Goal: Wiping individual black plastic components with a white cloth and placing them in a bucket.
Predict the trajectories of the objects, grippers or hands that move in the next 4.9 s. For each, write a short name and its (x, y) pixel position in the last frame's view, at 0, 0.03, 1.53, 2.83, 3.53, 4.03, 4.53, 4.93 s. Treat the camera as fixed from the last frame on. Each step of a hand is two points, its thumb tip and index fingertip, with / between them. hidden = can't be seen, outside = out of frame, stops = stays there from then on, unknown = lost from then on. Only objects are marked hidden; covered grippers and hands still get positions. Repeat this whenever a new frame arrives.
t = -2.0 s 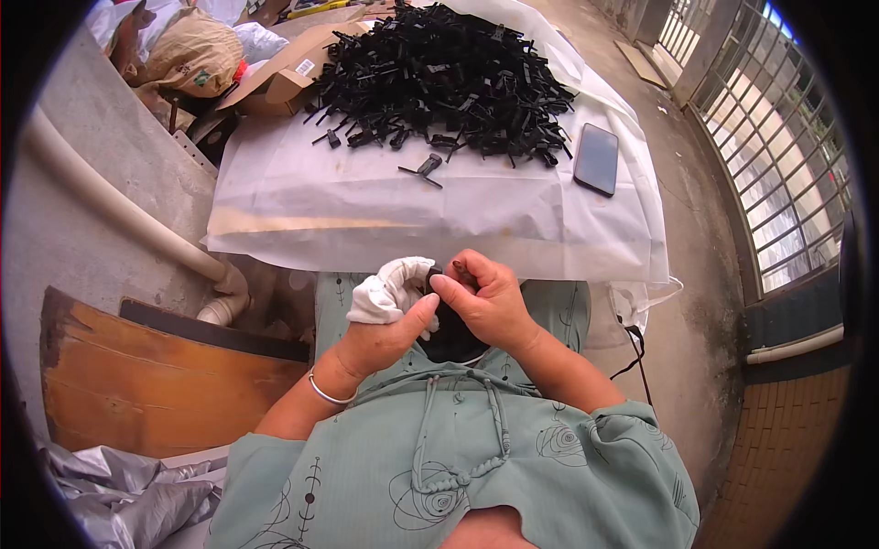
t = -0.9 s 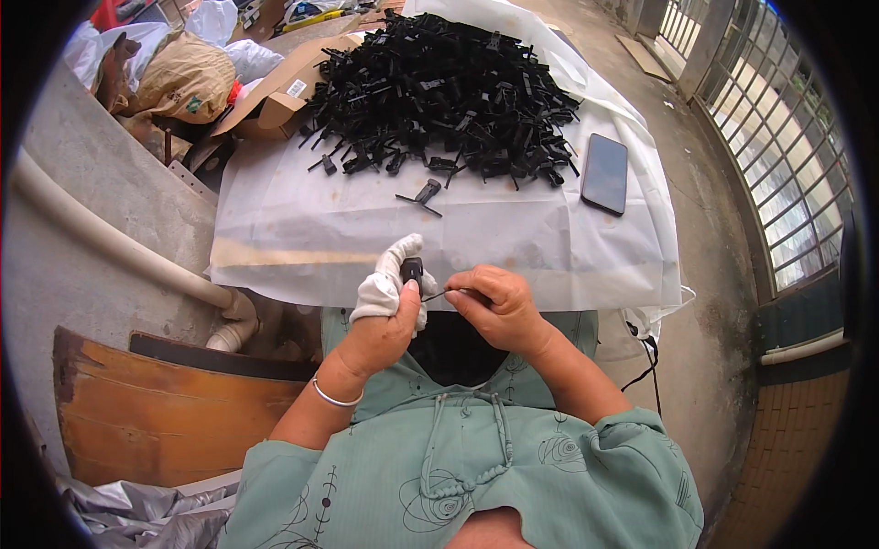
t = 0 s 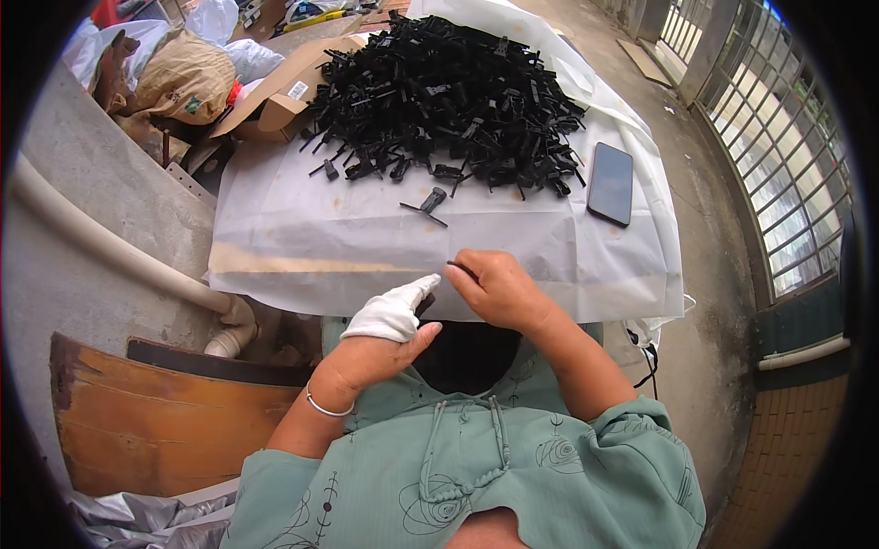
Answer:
small trimming knife: (460, 266) (464, 249) hidden (455, 287) hidden hidden hidden hidden
black plastic component: (433, 202) (433, 202) (434, 274) (405, 265) (429, 278) hidden hidden hidden
bunch of black plastic components: hidden hidden hidden hidden hidden (509, 177) (469, 205) (479, 197)
left hand: (435, 320)/(433, 283) (432, 314)/(430, 275) (436, 285)/(433, 261) (417, 275)/(415, 248) (432, 294)/(436, 272) (445, 316)/(446, 281) (445, 248)/(443, 225) (487, 237)/(491, 222)
right hand: (451, 269)/(464, 275) (453, 256)/(464, 260) (441, 279)/(443, 296) (449, 296)/(447, 286) (435, 289)/(443, 298) (506, 166)/(524, 168) (492, 209)/(505, 211) (478, 216)/(486, 228)

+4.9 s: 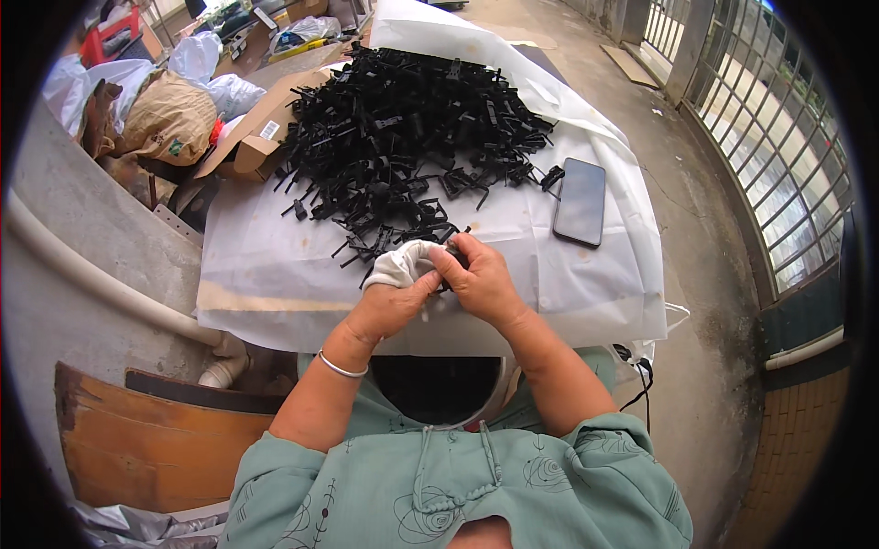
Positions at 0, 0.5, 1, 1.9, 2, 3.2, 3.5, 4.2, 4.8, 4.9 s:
black plastic component: (448, 261) (428, 275) (425, 286) (387, 284) (391, 285) (407, 330) hidden hidden hidden hidden
black plastic component: hidden hidden hidden hidden hidden (457, 271) (453, 297) (427, 302) (414, 295) (413, 294)
left hand: (441, 273)/(447, 256) (421, 288)/(423, 261) (425, 303)/(426, 279) (396, 290)/(398, 262) (396, 289)/(397, 260) (418, 332)/(420, 307) (422, 295)/(436, 286) (418, 296)/(422, 281) (418, 303)/(415, 277) (420, 305)/(416, 280)
right hand: (432, 252)/(445, 262) (415, 304)/(427, 282) (432, 291)/(441, 305) (425, 309)/(428, 302) (426, 308)/(427, 301) (454, 277)/(472, 275) (465, 305)/(478, 296) (424, 294)/(441, 293) (419, 292)/(429, 308) (417, 293)/(426, 309)

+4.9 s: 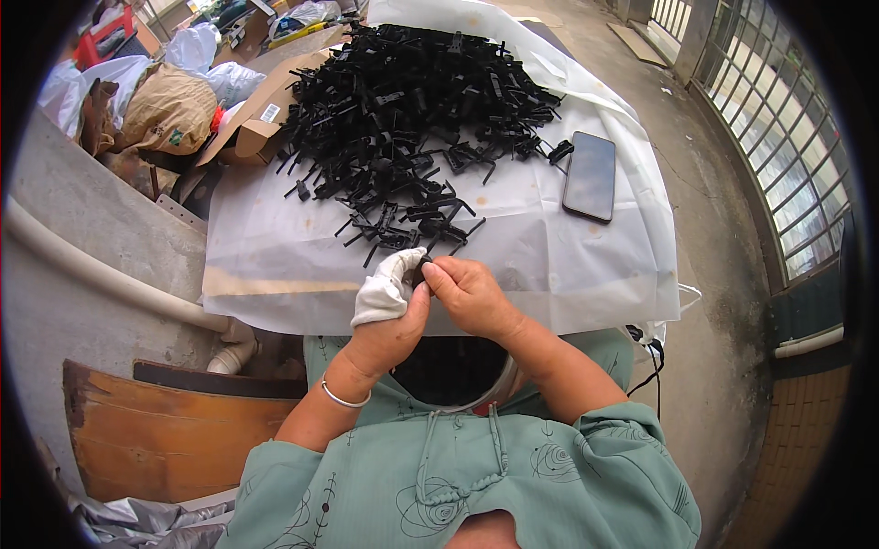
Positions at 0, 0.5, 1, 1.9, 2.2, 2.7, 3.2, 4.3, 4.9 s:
black plastic component: hidden hidden hidden (416, 244) (419, 249) (429, 263) (419, 271) (417, 282) (412, 290)
left hand: (427, 282)/(422, 256) (414, 277)/(423, 251) (420, 285)/(427, 265) (399, 245)/(409, 240) (416, 256)/(413, 235) (433, 277)/(433, 257) (422, 280)/(418, 257) (424, 294)/(431, 273) (416, 303)/(424, 281)
right hand: (423, 270)/(433, 286) (434, 281)/(440, 280) (426, 281)/(431, 294) (444, 259)/(444, 254) (431, 272)/(443, 261) (437, 269)/(447, 277) (422, 270)/(432, 285) (426, 287)/(431, 295) (420, 298)/(429, 308)

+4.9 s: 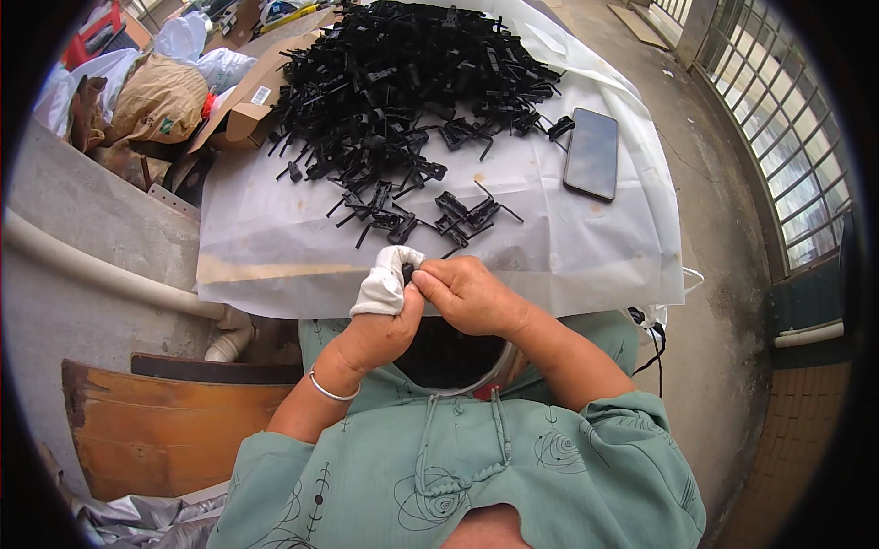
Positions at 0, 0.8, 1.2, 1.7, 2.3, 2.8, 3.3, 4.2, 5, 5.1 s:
small trimming knife: hidden (437, 270) (443, 268) (450, 265) (460, 261) (488, 232) (513, 207) (464, 279) hidden hidden
black plastic component: (452, 229) (423, 243) (429, 249) (427, 255) (424, 257) (421, 262) (415, 249) hidden hidden hidden
black plastic component: (482, 213) (482, 213) (482, 213) (482, 213) (482, 213) (482, 213) (482, 213) (445, 243) (423, 259) (424, 255)
left hand: (413, 286)/(420, 263) (428, 253)/(421, 232) (429, 263)/(432, 239) (425, 267)/(429, 238) (428, 274)/(440, 245) (424, 271)/(428, 249) (424, 256)/(434, 225) (438, 249)/(443, 239) (429, 274)/(425, 245) (429, 268)/(423, 244)
right hand: (416, 281)/(426, 292) (440, 267)/(450, 265) (440, 249)/(447, 265) (429, 254)/(433, 275) (442, 264)/(449, 260) (430, 264)/(436, 271) (513, 215)/(519, 211) (425, 284)/(443, 272) (428, 257)/(438, 272) (430, 257)/(437, 271)

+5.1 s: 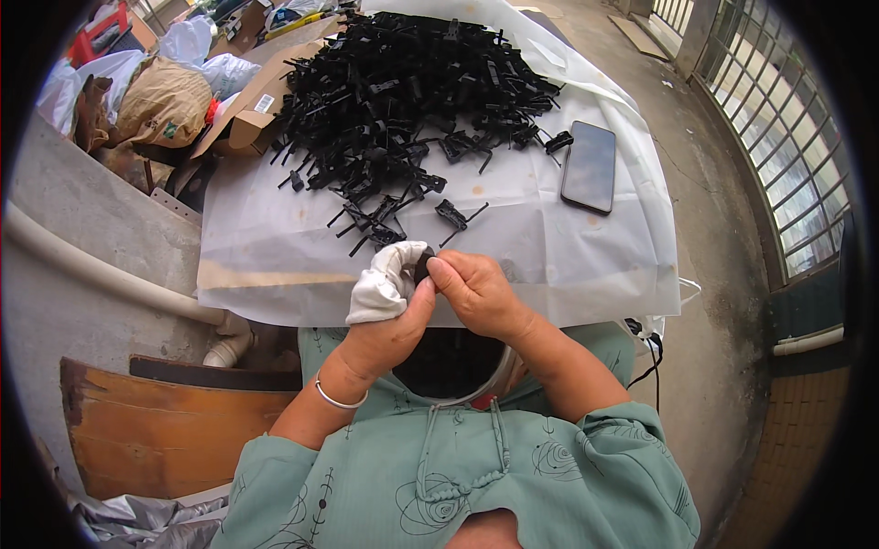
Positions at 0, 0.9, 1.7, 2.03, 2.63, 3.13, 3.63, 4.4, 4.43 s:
small trimming knife: hidden hidden hidden (456, 273) hidden hidden hidden (434, 272) (435, 272)
black plastic component: (422, 265) (421, 272) (404, 256) hidden hidden hidden hidden hidden hidden
black plastic component: (452, 215) (452, 215) (453, 216) (431, 251) (425, 260) (417, 268) (412, 273) (401, 284) (401, 284)
left hand: (426, 278)/(421, 254) (426, 284)/(434, 263) (417, 261)/(405, 234) (432, 267)/(429, 245) (430, 274)/(428, 254) (422, 283)/(419, 256) (418, 287)/(413, 261) (410, 293)/(417, 270) (410, 294)/(418, 272)
right hand: (428, 267)/(435, 280) (429, 279)/(436, 288) (468, 235)/(473, 229) (439, 272)/(453, 270) (437, 267)/(444, 275) (421, 269)/(430, 285) (417, 273)/(427, 290) (412, 288)/(428, 277) (412, 287)/(428, 278)

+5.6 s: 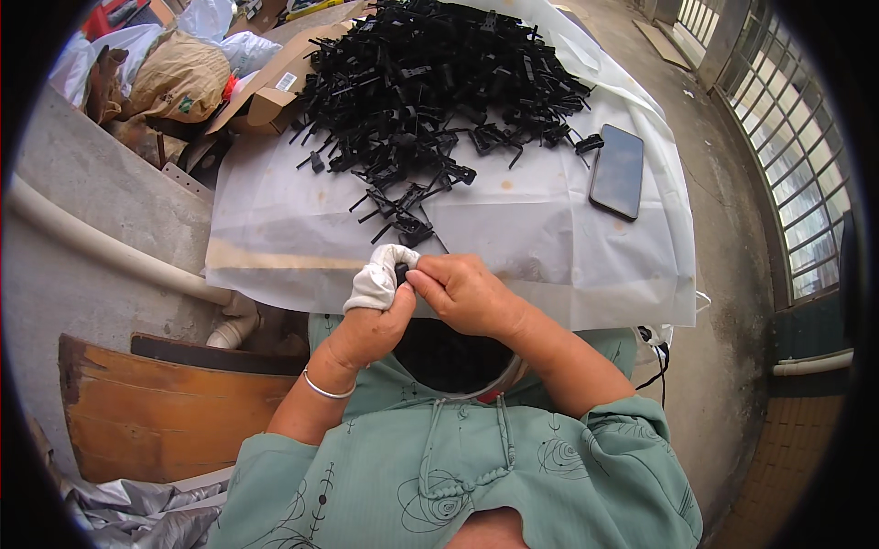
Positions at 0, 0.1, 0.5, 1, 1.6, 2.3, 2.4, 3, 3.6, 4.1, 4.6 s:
black plastic component: (402, 273) (395, 274) (378, 276) (387, 287) hidden hidden hidden hidden hidden hidden hidden
black plastic component: hidden hidden hidden hidden (425, 236) (423, 238) (422, 238) (407, 240) (411, 254) (408, 257) (401, 285)
left hand: (405, 286)/(414, 265) (399, 286)/(408, 265) (383, 285)/(395, 263) (392, 295)/(396, 265) (415, 246)/(426, 223) (420, 252)/(422, 229) (420, 254)/(421, 230) (414, 252)/(408, 220) (417, 264)/(430, 237) (414, 267)/(423, 243) (407, 277)/(410, 242)
right hand: (411, 276)/(421, 286) (402, 277)/(411, 287) (394, 274)/(406, 289) (397, 271)/(413, 270) (439, 244)/(436, 220) (425, 237)/(437, 237) (427, 236)/(439, 239) (423, 250)/(429, 260) (420, 264)/(431, 257) (422, 261)/(431, 272) (452, 233)/(463, 232)

